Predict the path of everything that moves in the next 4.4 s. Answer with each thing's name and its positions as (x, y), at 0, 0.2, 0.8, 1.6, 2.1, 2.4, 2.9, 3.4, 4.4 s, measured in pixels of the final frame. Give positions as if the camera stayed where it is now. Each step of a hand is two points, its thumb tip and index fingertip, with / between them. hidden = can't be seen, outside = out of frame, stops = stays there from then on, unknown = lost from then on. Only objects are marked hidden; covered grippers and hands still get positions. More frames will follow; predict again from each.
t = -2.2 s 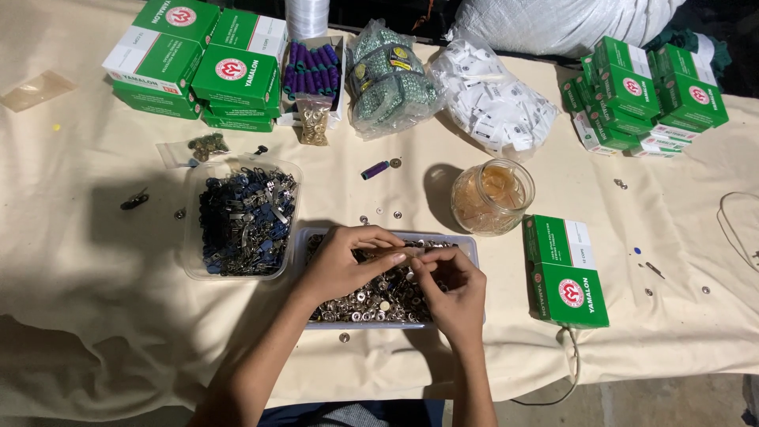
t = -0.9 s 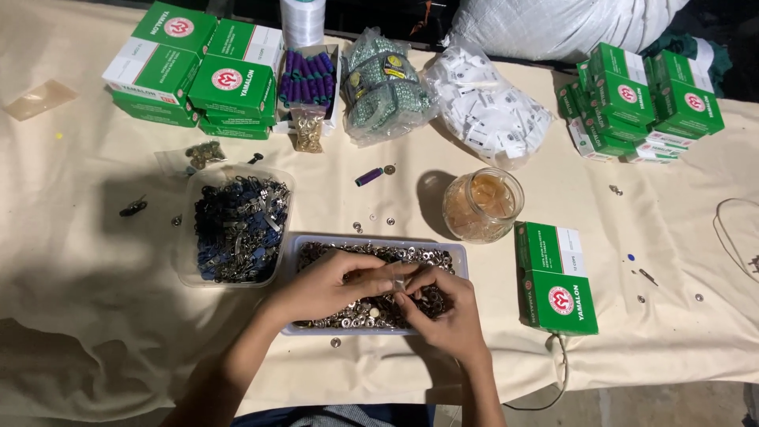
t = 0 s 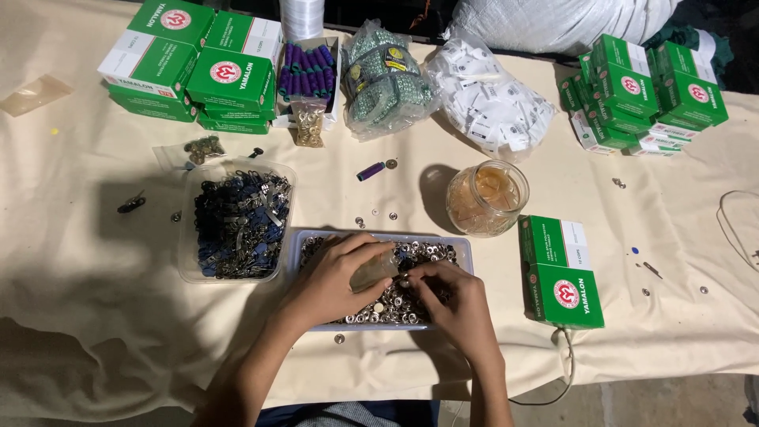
small translucent plastic zip bag: (374, 270) (375, 272) (377, 272) (390, 268) (394, 268) (389, 253) (387, 248) (376, 259) (355, 258)
left hand: (389, 280)/(393, 249) (390, 283)/(394, 248) (396, 287)/(401, 247) (406, 284)/(412, 243) (411, 281)/(413, 245) (399, 261)/(403, 227) (393, 254)/(400, 225) (389, 274)/(391, 239) (371, 261)/(373, 244)
right hand: (414, 280)/(409, 277) (422, 271)/(416, 267) (416, 273)/(414, 264) (426, 269)/(424, 263) (432, 269)/(430, 258) (416, 275)/(414, 262) (425, 265)/(420, 252) (425, 266)/(423, 263) (392, 276)/(393, 274)

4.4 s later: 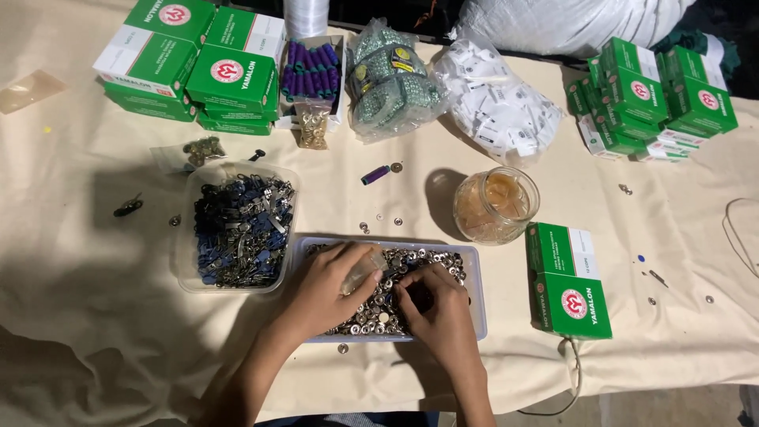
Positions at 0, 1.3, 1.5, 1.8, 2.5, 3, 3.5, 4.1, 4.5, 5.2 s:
small translucent plastic zip bag: (364, 269) (369, 267) (371, 272) (368, 263) (375, 265) (371, 272) (368, 271) (376, 281) (381, 287) (382, 276)
silver snap button: hidden hidden hidden hidden (396, 282) (398, 278) (395, 279) (416, 276) (407, 285) (419, 276)
left hand: (380, 274)/(382, 256) (379, 273)/(382, 258) (382, 277)/(383, 265) (375, 268)/(375, 258) (387, 283)/(381, 252) (386, 283)/(388, 261) (389, 281)/(385, 261) (393, 289)/(401, 265) (401, 295)/(407, 268) (394, 286)/(399, 245)
right hand: (400, 288)/(401, 286) (391, 293)/(394, 281) (401, 286)/(399, 276) (385, 299)/(385, 289) (402, 287)/(400, 279) (407, 282)/(404, 278) (401, 287)/(401, 279) (420, 281)/(416, 277) (414, 292)/(411, 279) (420, 284)/(420, 266)

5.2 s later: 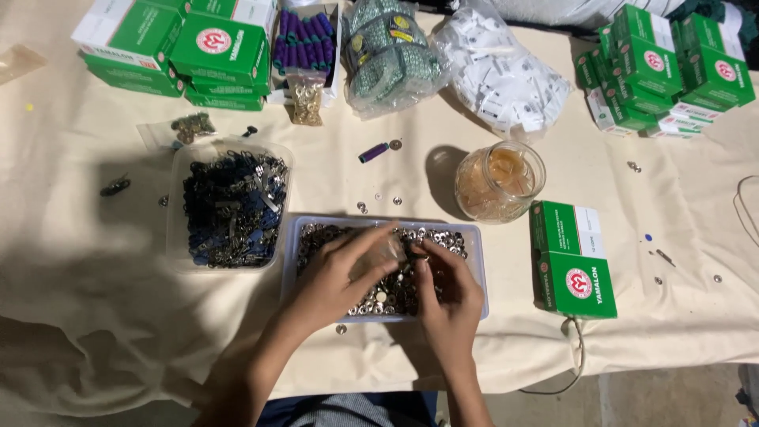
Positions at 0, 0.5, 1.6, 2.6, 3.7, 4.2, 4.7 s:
small translucent plastic zip bag: (379, 254) (371, 247) (381, 258) (362, 228) (354, 223) (371, 251) (378, 259)
silver snap button: (419, 254) (397, 254) (402, 251) hidden hidden hidden hidden
left hand: (392, 263)/(398, 222) (381, 261)/(391, 219) (401, 279)/(401, 231) (373, 234)/(369, 226) (350, 223)/(361, 220) (395, 262)/(388, 235) (399, 276)/(394, 238)
right hand: (419, 262)/(419, 243) (399, 262)/(402, 249) (409, 259)/(406, 250) (426, 254)/(432, 230) (356, 288)/(348, 281) (421, 255)/(419, 248) (417, 257)/(408, 239)

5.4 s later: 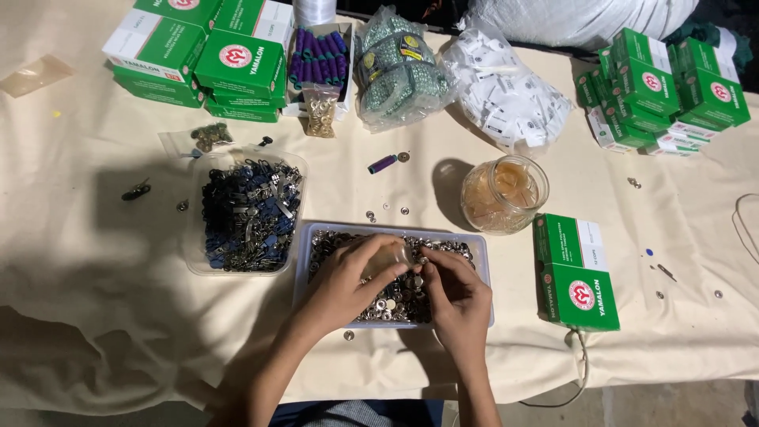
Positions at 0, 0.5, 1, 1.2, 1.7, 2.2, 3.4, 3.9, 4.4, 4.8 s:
small translucent plastic zip bag: (387, 260) (382, 251) (371, 225) (380, 232) (370, 243) (378, 265) (374, 257) (368, 246) (372, 253) (376, 267)
left hand: (403, 270)/(400, 246) (385, 250)/(398, 242) (366, 234)/(381, 218) (383, 239)/(390, 215) (388, 258)/(389, 213) (374, 283)/(399, 233) (392, 266)/(400, 240) (389, 260)/(393, 228) (387, 268)/(393, 227) (393, 287)/(398, 241)
right hand: (428, 266)/(420, 253) (435, 262)/(428, 256) (414, 268)/(415, 262) (428, 265)/(427, 254) (412, 270)/(410, 265) (438, 264)/(432, 253) (429, 271)/(428, 263) (415, 251)/(414, 241) (411, 251)/(406, 241) (413, 259)/(413, 254)

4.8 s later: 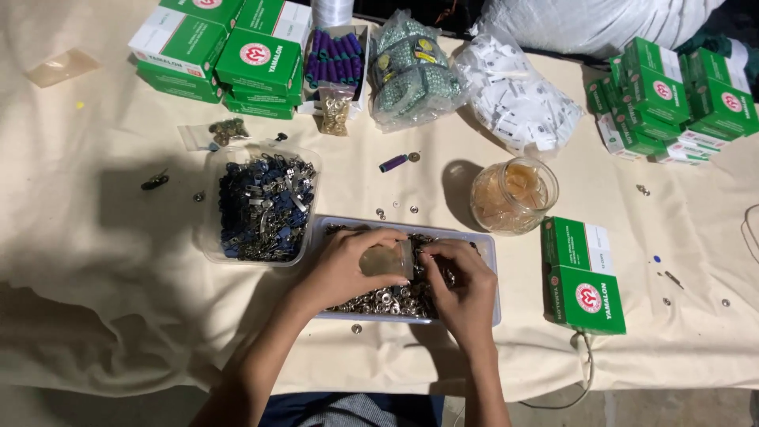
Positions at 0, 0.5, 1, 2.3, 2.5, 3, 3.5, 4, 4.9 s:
small translucent plastic zip bag: (387, 260) (387, 259) (388, 244) (392, 248) (391, 249) (391, 240) (388, 234) (382, 229) (388, 254)
left hand: (403, 280)/(409, 235) (406, 279)/(409, 242) (401, 251)/(403, 229) (407, 254)/(411, 229) (407, 258)/(412, 232) (397, 243)/(407, 231) (392, 238)/(400, 230) (390, 234)/(397, 222) (407, 277)/(408, 237)
right hand: (423, 253)/(424, 248) (420, 266)/(409, 251) (435, 247)/(434, 237) (429, 253)/(426, 247) (431, 253)/(424, 244) (425, 258)/(414, 248) (405, 269)/(405, 250) (409, 273)/(399, 258) (423, 255)/(417, 243)

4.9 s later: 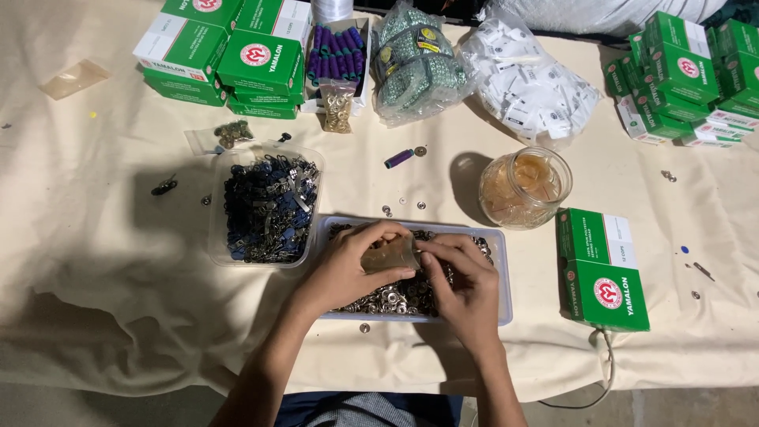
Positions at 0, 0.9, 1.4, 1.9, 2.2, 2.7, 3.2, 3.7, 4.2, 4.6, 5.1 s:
small translucent plastic zip bag: (390, 255) (381, 221) (383, 230) (390, 240) (390, 253) (393, 257) (392, 258) (387, 240) (387, 232) (390, 246) (385, 268)
left hand: (410, 279)/(411, 237) (378, 224)/(389, 204) (391, 235)/(397, 207) (403, 247)/(406, 224) (405, 270)/(415, 231) (410, 281)/(416, 234) (410, 287)/(414, 238) (404, 251)/(405, 220) (395, 239)/(396, 220) (405, 262)/(404, 227) (397, 280)/(404, 262)
right hand: (426, 255)/(419, 243) (428, 268)/(420, 259) (415, 272)/(413, 257) (420, 260)/(417, 253) (425, 264)/(424, 258) (430, 257)/(428, 246) (435, 254)/(438, 248) (436, 252)/(427, 244) (413, 272)/(412, 257) (428, 259)/(421, 248) (412, 283)/(402, 264)

